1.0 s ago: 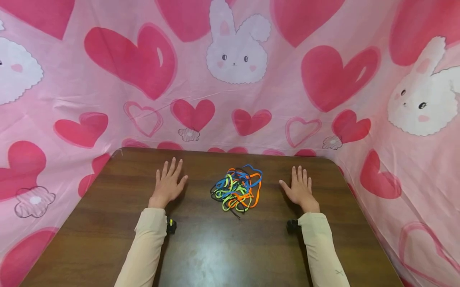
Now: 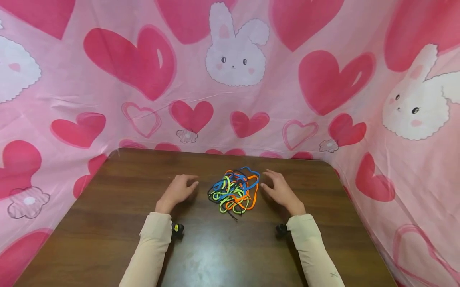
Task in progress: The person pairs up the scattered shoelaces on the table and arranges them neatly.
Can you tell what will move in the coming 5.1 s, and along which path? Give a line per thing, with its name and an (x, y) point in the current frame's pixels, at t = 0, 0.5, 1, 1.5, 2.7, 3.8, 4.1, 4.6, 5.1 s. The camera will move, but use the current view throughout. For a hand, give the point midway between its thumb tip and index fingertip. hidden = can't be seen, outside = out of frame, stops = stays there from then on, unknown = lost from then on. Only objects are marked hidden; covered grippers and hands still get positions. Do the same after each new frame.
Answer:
blue shoelace: (240, 176) (240, 176) (240, 182) (235, 188) (240, 177) (235, 176) (233, 178) (230, 182) (228, 182)
left hand: (197, 182) (212, 188) (221, 190) (241, 189) (227, 181) (204, 176) (195, 178) (180, 179) (171, 179)
right hand: (263, 181) (245, 192) (245, 192) (236, 191) (261, 178) (276, 178) (277, 181) (281, 185) (286, 187)

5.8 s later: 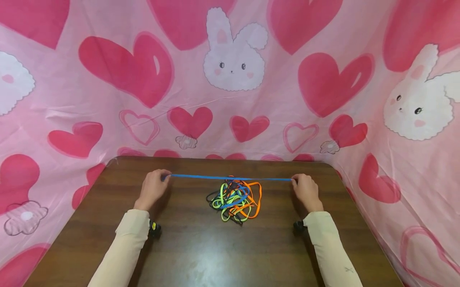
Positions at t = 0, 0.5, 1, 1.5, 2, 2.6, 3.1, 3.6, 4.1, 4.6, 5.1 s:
right hand: (293, 180) (292, 174) (291, 181) (293, 182) (297, 185) (298, 187) (300, 178) (296, 180) (297, 183) (284, 179) (252, 191)

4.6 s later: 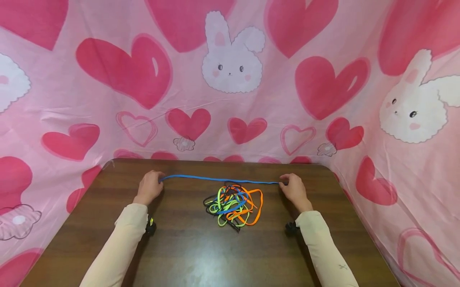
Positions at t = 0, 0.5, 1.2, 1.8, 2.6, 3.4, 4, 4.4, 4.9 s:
blue shoelace: (231, 210) (231, 210) (233, 197) (232, 200) (226, 213) (219, 219) (222, 212) (227, 208) (226, 204)
left hand: (160, 180) (156, 178) (220, 186) (228, 203) (210, 220) (187, 231) (184, 223) (177, 216) (166, 209)
right hand: (282, 181) (250, 193) (235, 200) (238, 200) (251, 209) (261, 212) (277, 208) (290, 204) (299, 201)

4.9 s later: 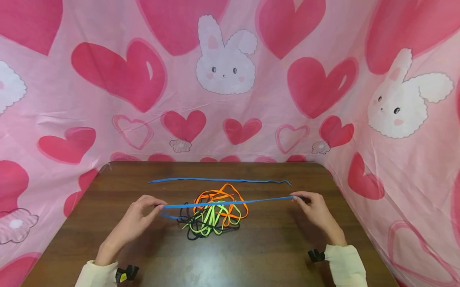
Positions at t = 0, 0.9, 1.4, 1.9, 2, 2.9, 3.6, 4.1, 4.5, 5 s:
blue shoelace: (223, 203) (225, 196) (222, 196) (220, 191) (218, 187) (218, 181) stops
left hand: (163, 209) (140, 202) (136, 201) (138, 188) (138, 188) (141, 183) (144, 185) (148, 181) (182, 184) (202, 193)
right hand: (294, 198) (315, 192) (311, 194) (300, 186) (298, 186) (291, 185) (292, 184) (291, 178) (263, 177) (228, 193)

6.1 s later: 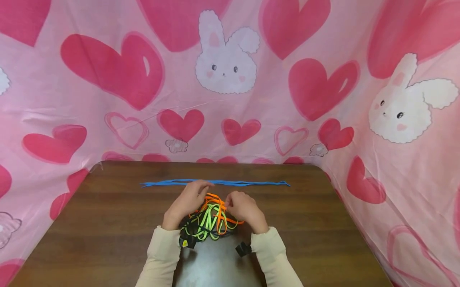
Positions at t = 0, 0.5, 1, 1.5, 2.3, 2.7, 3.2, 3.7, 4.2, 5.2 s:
orange shoelace: (216, 199) (225, 201) (227, 198) (229, 192) (226, 185) (227, 182) (226, 179) (227, 178) (226, 175) (222, 176)
left hand: (212, 190) (227, 200) (221, 203) (214, 204) (195, 193) (185, 187) (175, 183) (162, 178) (148, 172) (129, 170)
right hand: (226, 212) (225, 203) (233, 202) (248, 191) (267, 183) (274, 180) (284, 178) (292, 176) (297, 175) (306, 177)

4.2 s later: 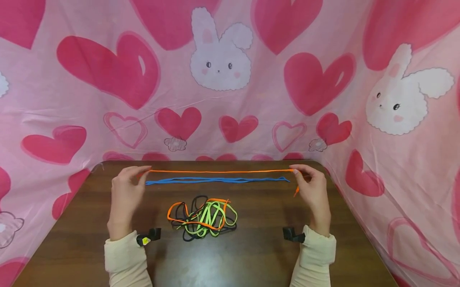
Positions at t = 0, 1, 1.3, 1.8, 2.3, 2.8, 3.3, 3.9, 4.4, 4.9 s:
orange shoelace: (223, 171) (218, 172) (221, 175) (221, 177) (218, 178) (216, 187) stops
left hand: (146, 170) (127, 168) (129, 171) (126, 174) (123, 180) (129, 190) (134, 194) (136, 188) (195, 189) (213, 197)
right hand: (294, 170) (303, 172) (307, 173) (310, 174) (305, 177) (298, 187) (296, 190) (296, 189) (252, 186) (218, 202)

